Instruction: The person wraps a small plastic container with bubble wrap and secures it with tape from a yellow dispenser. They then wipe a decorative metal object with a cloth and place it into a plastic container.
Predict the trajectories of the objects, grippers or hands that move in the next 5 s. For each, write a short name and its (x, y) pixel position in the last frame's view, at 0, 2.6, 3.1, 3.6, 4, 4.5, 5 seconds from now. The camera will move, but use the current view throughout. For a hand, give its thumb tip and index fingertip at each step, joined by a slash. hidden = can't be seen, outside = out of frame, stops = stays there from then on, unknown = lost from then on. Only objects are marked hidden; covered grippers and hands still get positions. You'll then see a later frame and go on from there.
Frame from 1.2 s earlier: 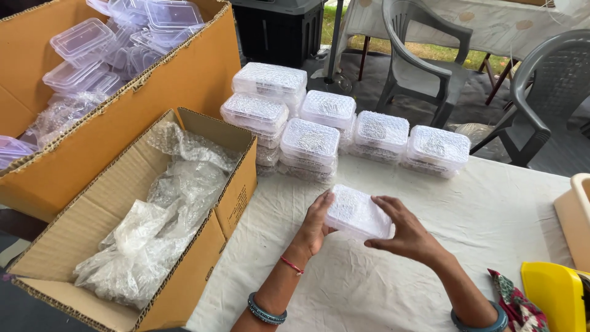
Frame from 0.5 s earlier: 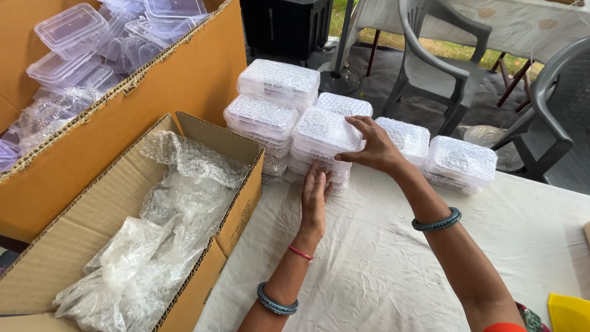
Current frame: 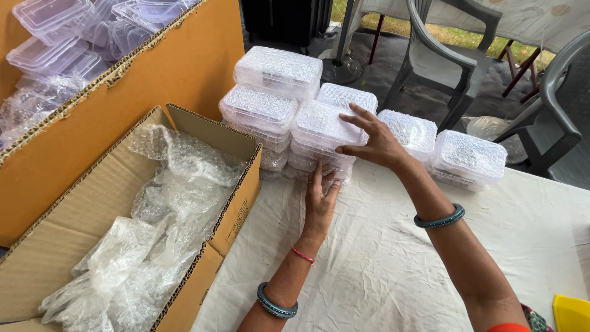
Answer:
bubble-wrapped plastic container: (327, 127) (312, 120) stops
oblong carved wooden printing block: hidden hidden outside outside outside outside (451, 291)
right hand: (337, 154)/(339, 117) (426, 247)/(424, 242) (429, 259)/(428, 254) outside outside outside (444, 302)/(448, 280)

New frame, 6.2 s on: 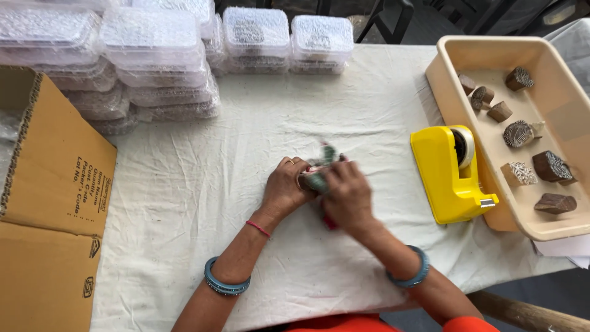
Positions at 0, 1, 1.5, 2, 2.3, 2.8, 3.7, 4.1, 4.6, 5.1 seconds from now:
oblong carved wooden printing block: (307, 176) (320, 164) (317, 161) (324, 170) (321, 170) (322, 173) (327, 174) (321, 173) (322, 173) (329, 169)
red and green floral cloth: (324, 184) (333, 189) (332, 184) (351, 171) (342, 183) (335, 179) (346, 176) (341, 180) (337, 179) (357, 172)
left hand: (317, 190)/(308, 175) (315, 169)/(312, 143) (303, 160)/(314, 148) (320, 180)/(313, 149) (305, 166)/(300, 146) (314, 167)/(314, 144) (328, 189)/(307, 139) (320, 183)/(308, 141) (320, 181)/(314, 143) (328, 185)/(303, 139)
right hand: (325, 191)/(322, 171) (334, 186)/(332, 160) (330, 191)/(327, 164) (348, 169)/(348, 160) (334, 179)/(337, 165) (338, 180)/(336, 165) (346, 171)/(345, 157) (341, 177)/(346, 152) (341, 183)/(334, 159) (359, 166)/(357, 146)

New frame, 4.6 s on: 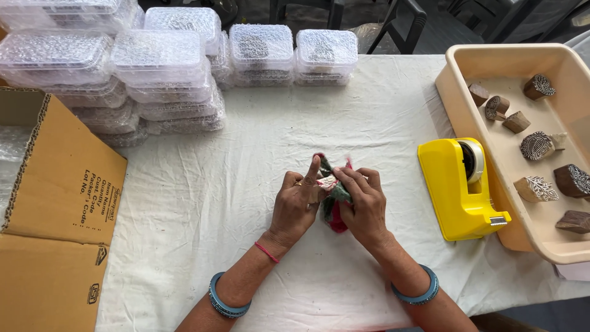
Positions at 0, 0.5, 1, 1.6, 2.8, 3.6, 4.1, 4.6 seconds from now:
oblong carved wooden printing block: (319, 187) (324, 182) (324, 180) (318, 176) (299, 170) (304, 165) (314, 184) (307, 190)
red and green floral cloth: (336, 192) (356, 184) (343, 189) (326, 194) (304, 213) (314, 191) (328, 193) (327, 198)
left hand: (321, 193)/(313, 155) (329, 196)/(303, 151) (320, 183)/(321, 171) (325, 193)/(316, 163) (286, 162)/(295, 146) (304, 174)/(292, 159) (306, 173)/(302, 152) (297, 168)/(303, 152)
right hand: (342, 194)/(335, 171) (361, 177)/(359, 157) (343, 186)/(341, 181) (340, 200)/(330, 179) (319, 223)/(305, 206) (323, 208)/(314, 187) (332, 193)/(331, 173) (325, 201)/(324, 185)

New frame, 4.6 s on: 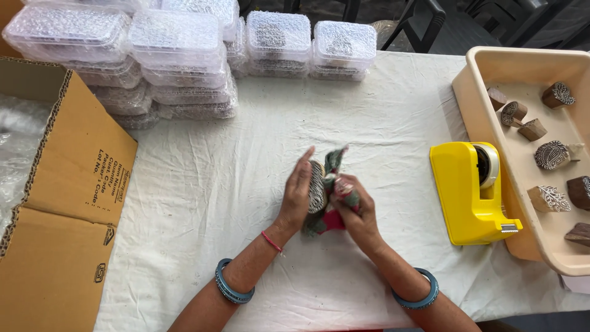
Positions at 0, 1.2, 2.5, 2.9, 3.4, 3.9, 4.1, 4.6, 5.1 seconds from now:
oblong carved wooden printing block: (315, 186) (331, 173) (303, 181) (319, 201) (298, 179) (301, 179) (309, 179) (327, 169) (313, 161)
red and green floral cloth: (335, 196) (354, 183) (324, 206) (340, 191) (329, 194) (324, 195) (330, 191) (343, 187) (328, 197)
left hand: (307, 163)/(314, 147) (318, 169)/(323, 161) (293, 157)/(308, 150) (323, 172)/(332, 159) (287, 154)/(303, 152) (287, 156)/(306, 157) (295, 158)/(309, 159) (318, 171)/(320, 161) (310, 170)/(303, 165)
right hand: (333, 198)/(333, 182) (353, 185)/(356, 171) (332, 215)/(324, 195) (339, 189)/(335, 179) (327, 207)/(326, 185) (313, 215)/(322, 184) (321, 204)/(330, 177) (340, 183)/(355, 156) (331, 207)/(332, 184)

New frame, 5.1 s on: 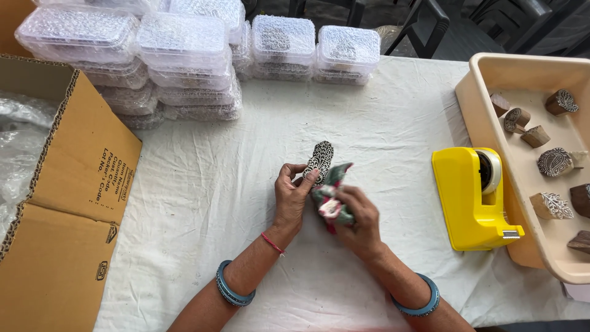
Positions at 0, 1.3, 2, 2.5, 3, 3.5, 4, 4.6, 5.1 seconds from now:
oblong carved wooden printing block: (318, 163) (368, 177) (379, 185) (382, 199) (376, 198) (371, 209) (336, 192) (359, 176) (351, 162)
red and green floral cloth: (333, 199) (373, 184) (366, 199) (360, 207) (365, 202) (364, 200) (346, 185) (352, 183) (328, 197)
left hand: (315, 172)/(308, 167) (349, 202)/(340, 166) (338, 189)/(343, 168) (339, 188)/(346, 164) (341, 189)/(344, 170) (344, 202)/(339, 171) (327, 179)/(319, 162) (326, 176)/(332, 169) (311, 167)/(321, 170)
right hand: (335, 210)/(336, 187) (378, 171)/(371, 163) (360, 189)/(355, 178) (359, 186)/(348, 181) (359, 182)/(353, 180) (362, 184)/(361, 185) (355, 194)/(353, 176) (345, 199)/(358, 167) (327, 225)/(323, 193)

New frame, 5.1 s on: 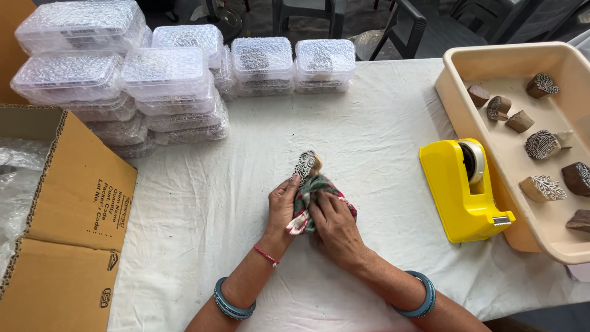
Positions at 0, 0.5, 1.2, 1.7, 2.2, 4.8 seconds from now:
oblong carved wooden printing block: (306, 169) (337, 177) (406, 169) (385, 169) (370, 211) hidden
red and green floral cloth: (316, 203) (335, 245) (335, 245) (335, 245) (313, 239) hidden
left hand: (296, 176)/(307, 177) (310, 186)/(308, 167) (322, 197)/(323, 184) (324, 197)/(321, 185) (248, 254)/(245, 211) outside
right hand: (319, 231)/(310, 200) (345, 230)/(338, 196) (382, 178)/(398, 164) (380, 163)/(405, 149) (320, 227)/(319, 193) unknown

